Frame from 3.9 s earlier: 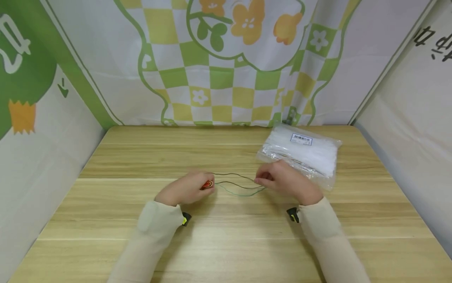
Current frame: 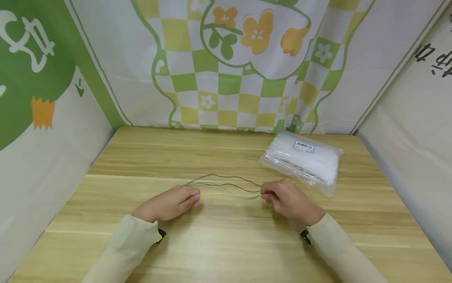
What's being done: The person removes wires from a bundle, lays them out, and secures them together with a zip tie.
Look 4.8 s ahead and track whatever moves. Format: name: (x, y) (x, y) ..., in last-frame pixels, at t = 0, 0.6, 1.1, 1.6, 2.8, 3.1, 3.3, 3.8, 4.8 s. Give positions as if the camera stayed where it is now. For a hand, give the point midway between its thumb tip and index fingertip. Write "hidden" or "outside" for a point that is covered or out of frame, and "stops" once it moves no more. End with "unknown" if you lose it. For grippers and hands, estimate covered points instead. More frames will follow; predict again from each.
bundle of colored wires: hidden hidden hidden hidden hidden hidden hidden (197, 189) (210, 194)
yellow wire: (230, 194) (234, 195) (235, 198) (229, 191) (240, 187) (233, 187) stops
left hand: (192, 200) (184, 202) (176, 200) (168, 189) (181, 189) (184, 190) (187, 189) (199, 191) (210, 197)
right hand: (258, 195) (279, 193) (281, 193) (274, 193) (271, 188) (274, 185) (273, 182) (249, 190) (209, 195)

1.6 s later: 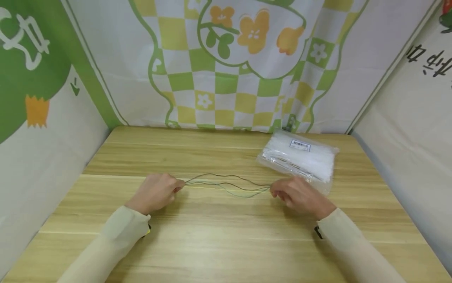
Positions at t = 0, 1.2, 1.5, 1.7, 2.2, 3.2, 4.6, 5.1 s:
bundle of colored wires: hidden hidden hidden hidden (195, 188) (208, 192) hidden hidden
yellow wire: (227, 189) (237, 186) (231, 186) stops
left hand: (165, 188) (178, 188) (181, 189) (184, 188) (196, 190) (207, 196) (193, 201) (177, 201)
right hand: (271, 191) (268, 186) (271, 183) (270, 181) (246, 189) (206, 193) (244, 187) (262, 186)

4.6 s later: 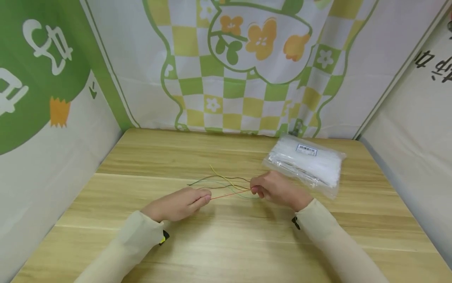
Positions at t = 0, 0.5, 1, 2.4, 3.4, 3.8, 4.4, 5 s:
left hand: (201, 200) (185, 200) (183, 200) (187, 196) (183, 192) (182, 186) (182, 193) (182, 196)
right hand: (250, 188) (268, 188) (271, 189) (276, 191) stops

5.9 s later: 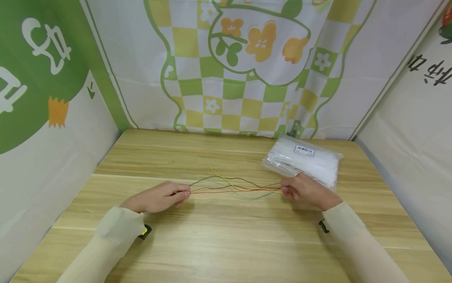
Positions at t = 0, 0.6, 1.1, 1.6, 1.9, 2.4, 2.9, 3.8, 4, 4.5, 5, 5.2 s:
left hand: (181, 197) (179, 193) (178, 187) (187, 185) (184, 183) (181, 182) (178, 187) (181, 185) (184, 185) (187, 186) (188, 190) (187, 192)

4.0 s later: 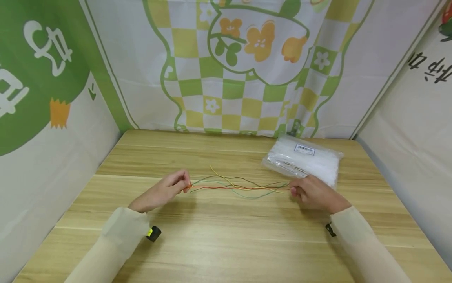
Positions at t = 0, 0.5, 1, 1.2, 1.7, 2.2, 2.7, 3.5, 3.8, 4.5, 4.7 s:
left hand: (184, 184) (188, 185) (188, 190) (188, 191) (188, 189) (186, 184) (185, 188) (187, 190) (188, 189) (188, 192) (188, 195)

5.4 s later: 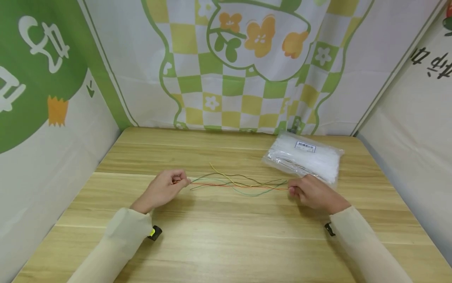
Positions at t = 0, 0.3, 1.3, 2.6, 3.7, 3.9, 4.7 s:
bundle of colored wires: (178, 182) (179, 189) (176, 189) (191, 186) (216, 189) (219, 191) (221, 196)
left hand: (184, 182) (186, 192) (180, 194) (194, 192) (216, 195) (219, 197) (212, 201)
right hand: (287, 190) (288, 190) (292, 189) (277, 179) (223, 188) (220, 190) (232, 193)

